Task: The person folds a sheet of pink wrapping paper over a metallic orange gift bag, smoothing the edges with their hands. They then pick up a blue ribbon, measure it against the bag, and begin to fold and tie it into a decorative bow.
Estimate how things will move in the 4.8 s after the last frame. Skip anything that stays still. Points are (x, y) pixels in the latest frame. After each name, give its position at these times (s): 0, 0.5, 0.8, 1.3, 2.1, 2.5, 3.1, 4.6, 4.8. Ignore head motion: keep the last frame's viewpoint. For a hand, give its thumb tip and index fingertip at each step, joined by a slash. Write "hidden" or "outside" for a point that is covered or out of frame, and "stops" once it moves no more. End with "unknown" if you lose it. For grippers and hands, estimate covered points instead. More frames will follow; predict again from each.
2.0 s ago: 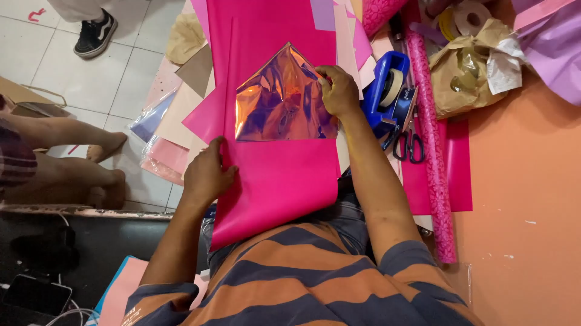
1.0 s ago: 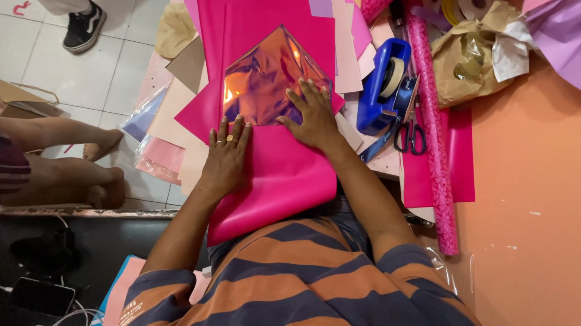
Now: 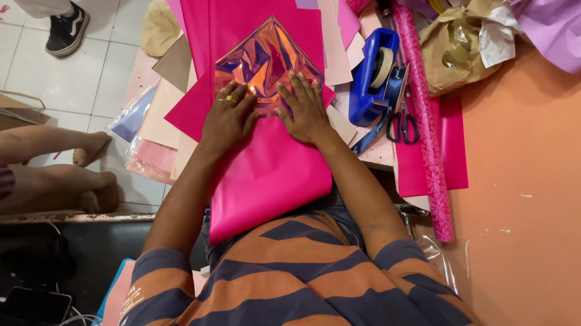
left hand: (264, 110)/(260, 95) (263, 111)/(259, 96) (262, 112)/(259, 97) (262, 110)/(259, 95) (261, 110)/(258, 96) (261, 111)/(257, 96) (261, 112)/(259, 97) (252, 104)/(256, 94) (252, 104)/(255, 94)
right hand: (275, 109)/(277, 83) (387, 95)/(398, 85) (386, 90)/(383, 96) (388, 93)/(388, 97) (382, 114)/(373, 123) (381, 114)/(373, 123) (350, 130)/(345, 138) (271, 114)/(258, 83) (269, 114)/(258, 84)

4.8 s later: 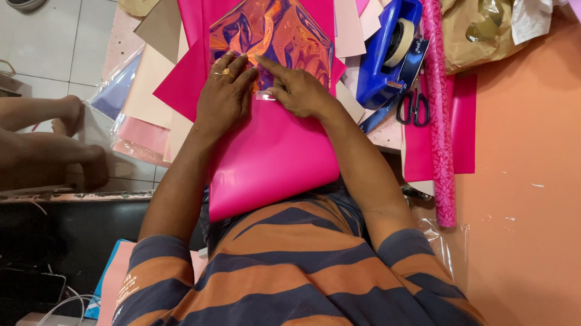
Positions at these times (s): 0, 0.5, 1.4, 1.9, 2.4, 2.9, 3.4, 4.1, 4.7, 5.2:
iridescent orange foil sheet: (272, 47) (273, 46) (273, 48) (275, 48) (269, 41) (269, 41) (265, 38) stops
left hand: (252, 80)/(256, 68) (256, 84)/(257, 67) (262, 89)/(257, 68) (263, 89)/(258, 73) (255, 81)/(252, 75) (258, 79)/(259, 75) (268, 77)/(271, 75) (287, 89)/(293, 77) (281, 92)/(292, 82) (282, 92)/(292, 83)
right hand: (270, 90)/(259, 55) (267, 91)/(259, 55) (285, 90)/(316, 42) (397, 77)/(399, 73) (400, 69)/(397, 69) (386, 100)/(378, 107) (333, 90)/(332, 87) (308, 81)/(300, 42) (302, 84)/(301, 42) (315, 83)/(338, 44)

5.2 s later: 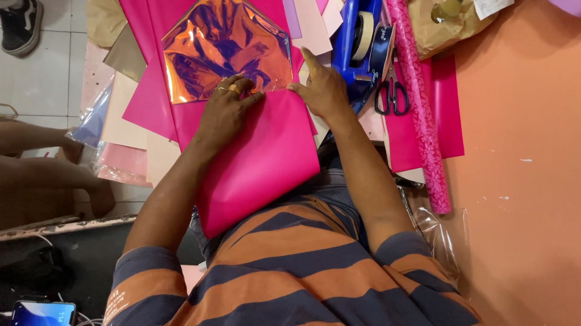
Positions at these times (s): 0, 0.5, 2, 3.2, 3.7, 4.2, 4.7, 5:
left hand: (253, 101)/(262, 91) (256, 100)/(264, 93) (191, 117)/(182, 106) (188, 121)/(171, 97) (187, 119)/(182, 105) (187, 119)/(182, 107) (192, 101)/(184, 88) (214, 26)/outside
right hand: (287, 87)/(304, 46) (291, 94)/(310, 62) (360, 89)/(352, 95) (195, 101)/(174, 60) (194, 101)/(179, 60) (208, 102)/(232, 42) (256, 56)/(267, 27) (261, 71)/(270, 41)

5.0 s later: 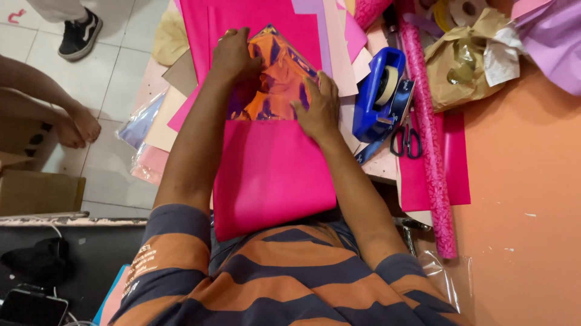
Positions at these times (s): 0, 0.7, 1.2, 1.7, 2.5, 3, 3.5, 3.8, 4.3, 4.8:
iridescent orange foil sheet: (274, 80) (280, 93) (269, 117) (270, 117) (269, 117) (267, 117) (268, 122) (268, 131) (261, 138) (261, 138)
hot pink wrapping paper sheet: (272, 134) (274, 136) (276, 155) (277, 157) (276, 158) (272, 159) (273, 167) (274, 175) (273, 192) (273, 192)
strip of clear tape: hidden hidden hidden (384, 128) (383, 129) (386, 129) (377, 139) (311, 147) (284, 158) (281, 162)
left hand: (260, 59)/(249, 32) (259, 68)/(260, 64) (261, 122)/(259, 118) (262, 122)/(260, 122) (262, 122)/(259, 122) (255, 125)/(260, 124) (266, 164)/(265, 126) (280, 186)/(266, 131) (277, 154)/(278, 142) (271, 151)/(271, 149)
right hand: (294, 101)/(306, 78) (396, 109)/(396, 112) (390, 107)/(391, 107) (384, 136)/(378, 145) (381, 135)/(379, 152) (386, 136)/(387, 153) (378, 148)/(385, 171) (316, 147)/(334, 166) (292, 162)/(310, 180) (291, 171)/(294, 178)

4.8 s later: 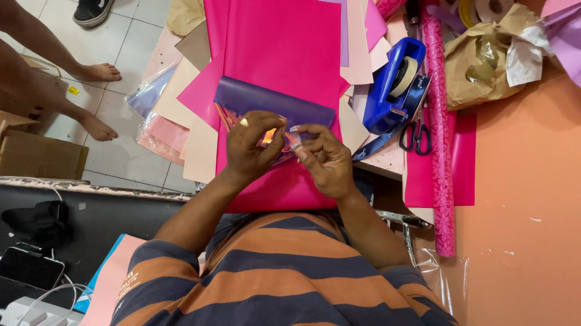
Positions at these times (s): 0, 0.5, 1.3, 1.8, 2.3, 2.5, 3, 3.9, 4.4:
strip of clear tape: (291, 139) (298, 141) (301, 144) (298, 144) (294, 141) (300, 141) (304, 144) (306, 144) (299, 145)
left hand: (283, 127)/(283, 124) (287, 145)/(295, 137) (299, 148)/(300, 148) (289, 144)/(294, 149) (285, 139)/(290, 144) (286, 138)/(291, 140) (297, 149)/(299, 153) (297, 148)/(295, 146) (295, 146)/(293, 143)
right hand: (301, 148)/(303, 156) (308, 143)/(306, 153) (315, 144)/(308, 154) (314, 151)/(302, 152) (321, 165)/(303, 147) (315, 155)/(321, 138) (311, 141)/(312, 132) (320, 145)/(320, 123) (300, 153)/(303, 137)

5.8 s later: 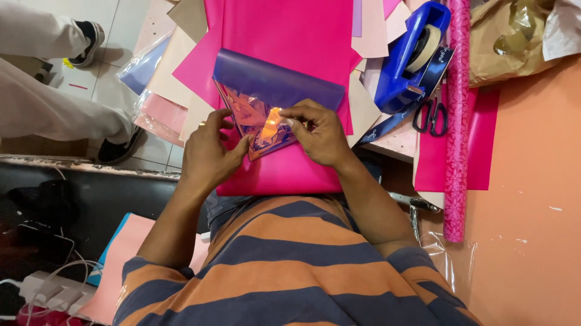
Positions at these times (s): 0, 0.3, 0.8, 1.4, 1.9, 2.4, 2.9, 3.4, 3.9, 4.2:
iridescent orange foil sheet: (271, 101) (271, 101) (289, 104) (287, 107) (290, 108) (289, 112) stops
hot pink wrapping paper sheet: (284, 157) (284, 157) (298, 162) (299, 162) (299, 165) (298, 170) stops
strip of clear tape: (271, 122) (271, 125) (272, 123) (283, 120) (291, 122) hidden hidden hidden hidden hidden
left hand: (250, 138)/(231, 113) (253, 139)/(220, 111) (253, 130)/(231, 114) (269, 132)/(242, 113) (263, 126)/(267, 120) (273, 135)/(274, 132) (271, 127)/(276, 122) (280, 121)/(281, 127) (287, 130)/(289, 127) (288, 130)/(286, 129)
right hand: (288, 122)/(280, 114) (278, 115)/(271, 109) (280, 125)/(275, 124) (293, 117)/(291, 109) (300, 127)/(295, 123) (315, 90)/(306, 86) (307, 137)/(297, 129) (302, 135)/(297, 127) (298, 130)/(294, 123) (299, 129)/(297, 119)

